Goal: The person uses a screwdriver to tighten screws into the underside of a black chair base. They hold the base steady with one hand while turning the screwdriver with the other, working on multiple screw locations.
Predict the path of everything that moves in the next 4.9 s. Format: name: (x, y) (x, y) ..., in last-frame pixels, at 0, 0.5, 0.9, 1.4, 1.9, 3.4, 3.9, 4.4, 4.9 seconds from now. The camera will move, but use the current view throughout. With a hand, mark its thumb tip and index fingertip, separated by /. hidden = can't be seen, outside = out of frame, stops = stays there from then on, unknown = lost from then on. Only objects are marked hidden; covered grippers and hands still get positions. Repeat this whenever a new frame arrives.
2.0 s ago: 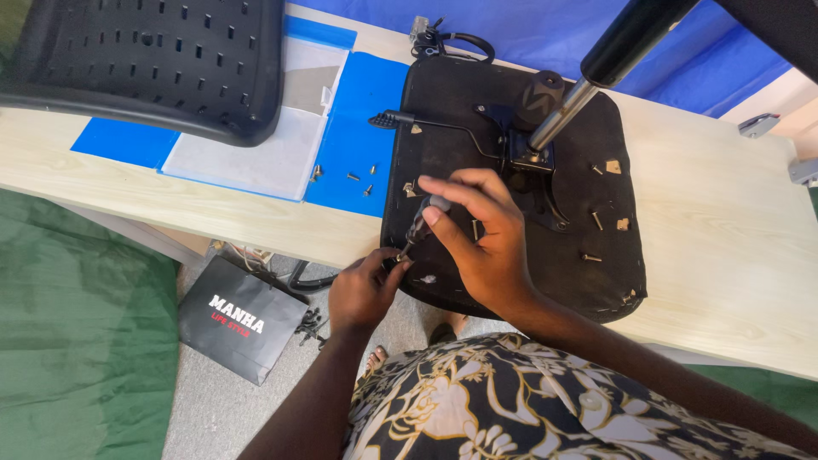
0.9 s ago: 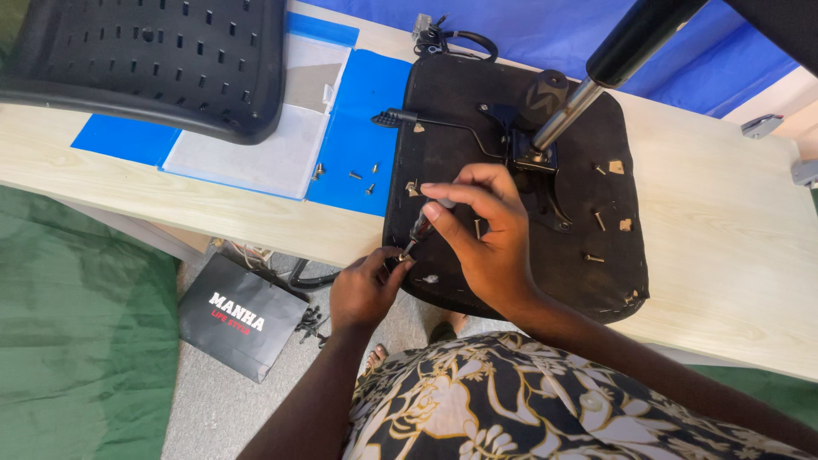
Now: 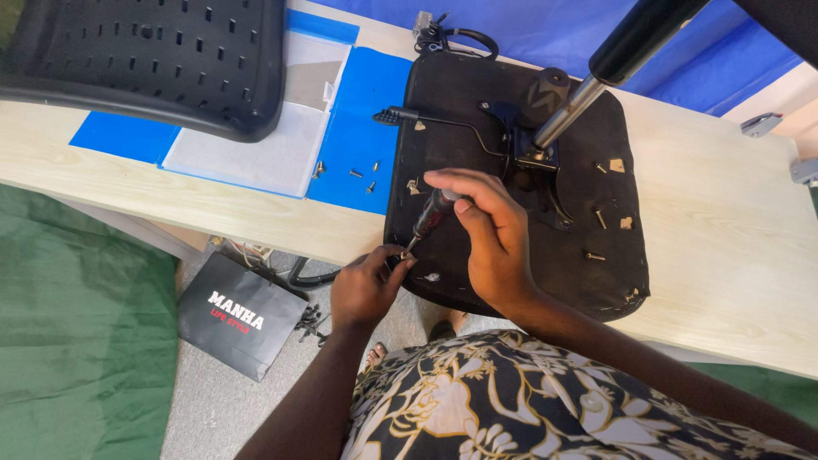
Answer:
right hand: (455, 199)/(430, 176) (453, 202)/(440, 173) (437, 206)/(438, 175) (432, 209)/(431, 188) (435, 206)/(432, 185) (430, 214)/(426, 189) (431, 211)/(429, 190) (437, 207)/(428, 188) (457, 202)/(435, 179)

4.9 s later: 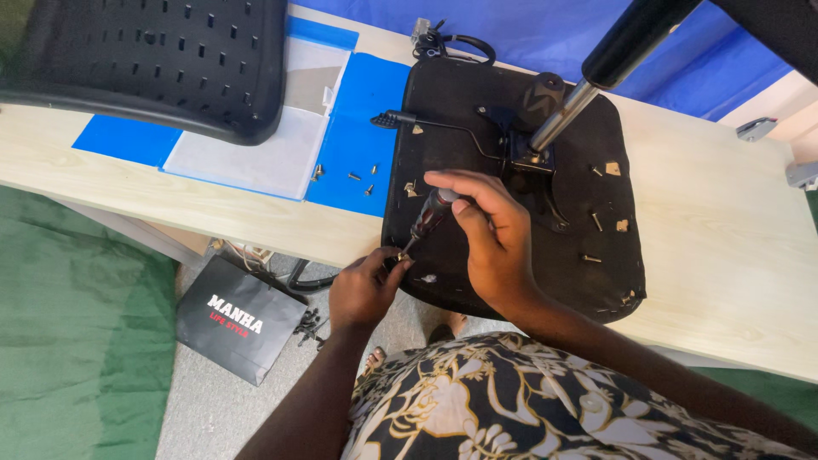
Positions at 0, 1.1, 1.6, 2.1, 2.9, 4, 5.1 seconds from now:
right hand: (456, 201)/(434, 179) (438, 210)/(437, 180) (430, 209)/(428, 189) (433, 210)/(429, 189) (430, 212)/(430, 191) (431, 216)/(429, 194) (453, 205)/(434, 186)

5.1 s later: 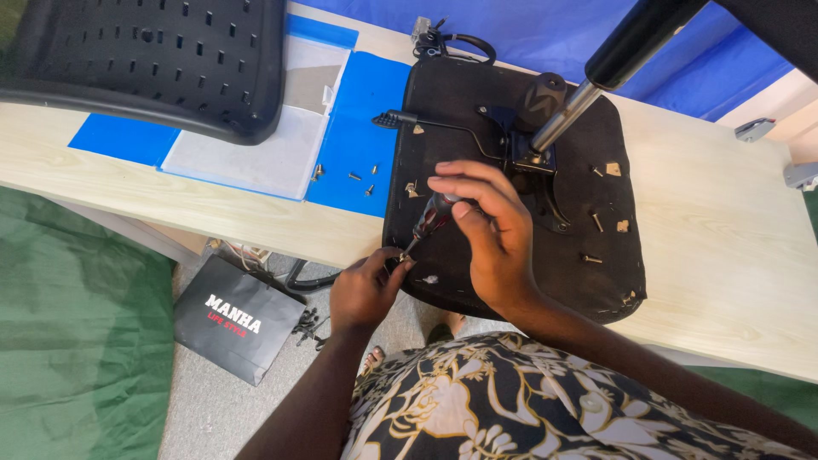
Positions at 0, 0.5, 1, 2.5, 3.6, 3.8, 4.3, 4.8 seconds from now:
right hand: (454, 204)/(435, 186) (449, 204)/(432, 184) (448, 205)/(442, 171) (439, 205)/(437, 185) (435, 207)/(437, 187) (446, 203)/(447, 171) (435, 211)/(436, 184) (432, 210)/(429, 189)

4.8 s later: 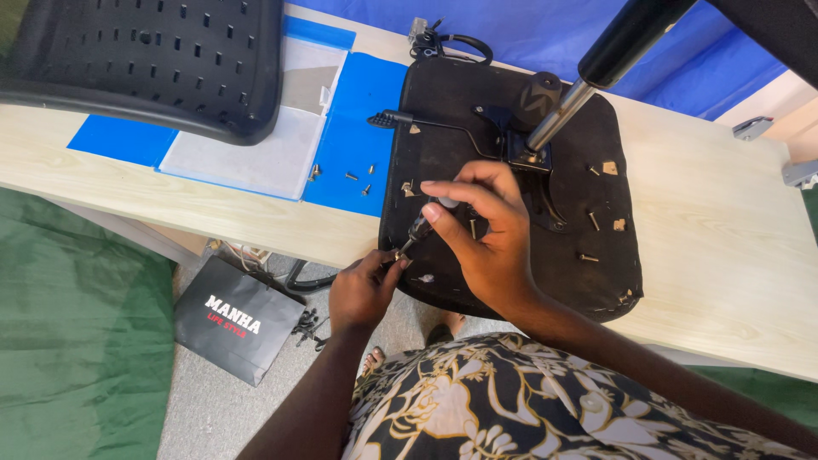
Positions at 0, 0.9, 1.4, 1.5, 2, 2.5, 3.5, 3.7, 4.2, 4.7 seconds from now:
black and red screwdriver with gray cap: (421, 226) (426, 218) (425, 217) (427, 217) (428, 217) (427, 215) (427, 214) (434, 209) (460, 159) (445, 167)
long metal screw: (397, 256) (399, 256) (399, 256) (400, 256) (400, 256) (400, 256) (398, 252) (401, 249) (420, 233) (427, 238)
left hand: (404, 262)/(394, 257) (405, 263)/(393, 259) (405, 264)/(393, 258) (405, 264)/(394, 257) (404, 265)/(394, 258) (404, 264)/(394, 256) (404, 263)/(393, 256) (402, 257)/(393, 255) (415, 240)/(407, 240) (441, 236)/(397, 190)
right hand: (429, 211)/(427, 190) (444, 202)/(435, 172) (445, 200)/(440, 167) (450, 199)/(434, 174) (452, 198)/(440, 170) (443, 201)/(443, 168) (438, 203)/(437, 170) (448, 197)/(449, 165) (473, 151)/(480, 117) (457, 159)/(459, 123)

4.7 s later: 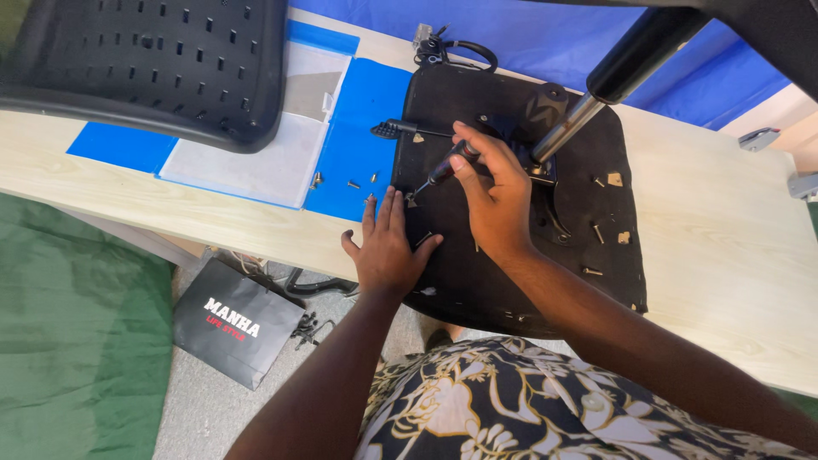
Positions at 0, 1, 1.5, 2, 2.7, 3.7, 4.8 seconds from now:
black and red screwdriver with gray cap: (442, 171) (437, 167) (432, 176) (424, 176) (422, 173) (423, 180) (431, 170)
right hand: (454, 163)/(456, 127) (447, 151)/(448, 130) (435, 164)/(432, 148) (433, 162)/(420, 141) (429, 141)/(422, 153) (424, 121)/(426, 164) (433, 150)/(445, 130)

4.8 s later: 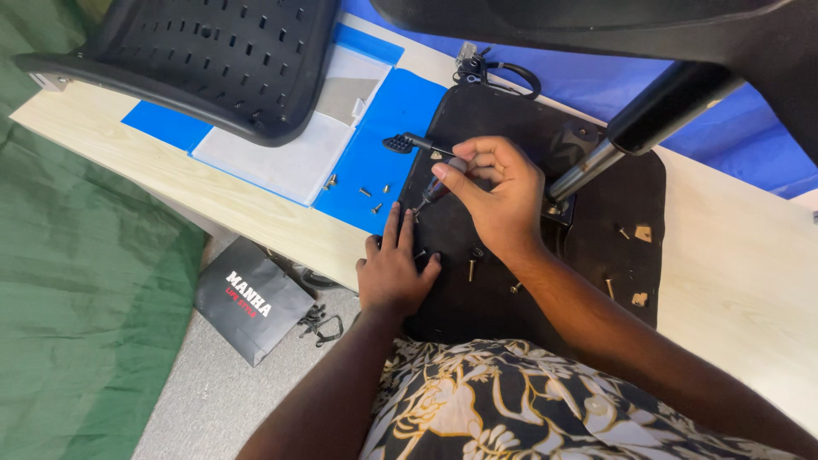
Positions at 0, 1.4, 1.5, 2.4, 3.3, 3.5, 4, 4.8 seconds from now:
right hand: (441, 168)/(455, 151) (457, 164)/(450, 137) (455, 166)/(445, 142) (454, 168)/(454, 138) (450, 171)/(445, 143) (438, 168)/(441, 144) (437, 170)/(440, 146) (447, 169)/(440, 146)

